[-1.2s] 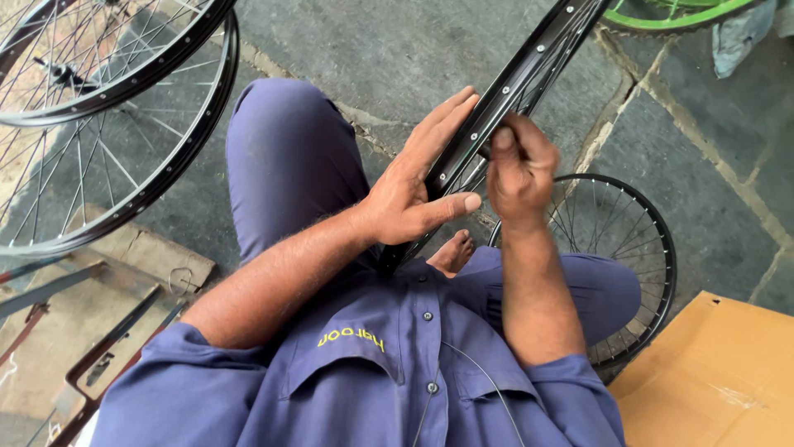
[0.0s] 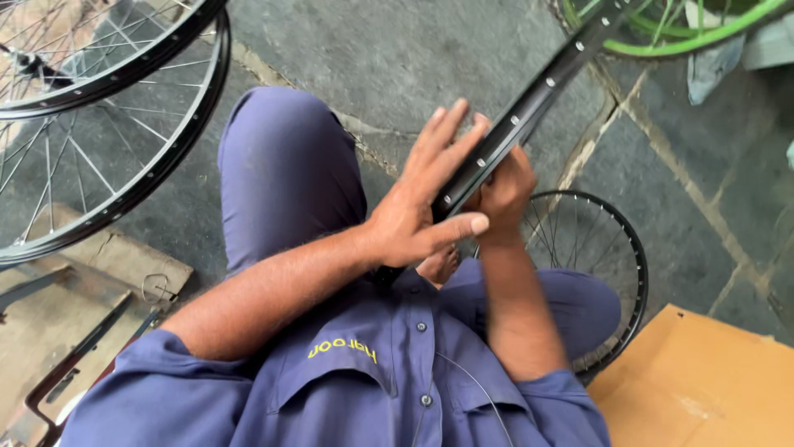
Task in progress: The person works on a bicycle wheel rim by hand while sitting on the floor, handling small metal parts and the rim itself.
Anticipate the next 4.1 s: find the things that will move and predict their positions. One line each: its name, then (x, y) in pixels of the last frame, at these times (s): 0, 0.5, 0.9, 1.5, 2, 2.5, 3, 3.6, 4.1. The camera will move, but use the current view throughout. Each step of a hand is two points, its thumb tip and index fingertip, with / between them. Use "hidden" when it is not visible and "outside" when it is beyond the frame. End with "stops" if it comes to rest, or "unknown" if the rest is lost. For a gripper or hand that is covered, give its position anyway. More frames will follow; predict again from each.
right hand: (459, 157)/(468, 127) (454, 158)/(483, 148) (500, 175)/(502, 136) (462, 159)/(472, 134) (473, 161)/(484, 143) (503, 174)/(505, 137) (475, 168)/(480, 137) (489, 182)/(480, 152) (503, 162)/(498, 143)

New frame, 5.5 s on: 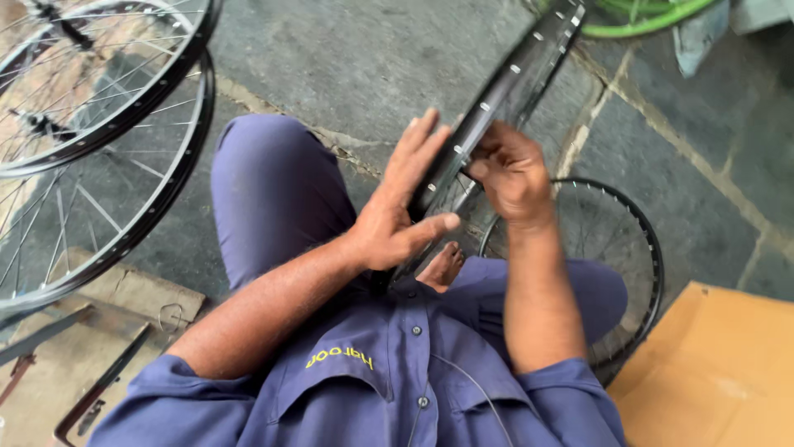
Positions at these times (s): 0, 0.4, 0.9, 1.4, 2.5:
black spoked bicycle wheel: (494, 118) (481, 122) (473, 122) stops
small metal spoke wrench: hidden (474, 163) (470, 183) stops
right hand: (475, 159)/(473, 133) (458, 163)/(460, 132) (462, 167)/(458, 135) (477, 166)/(481, 145) (475, 168)/(461, 144)

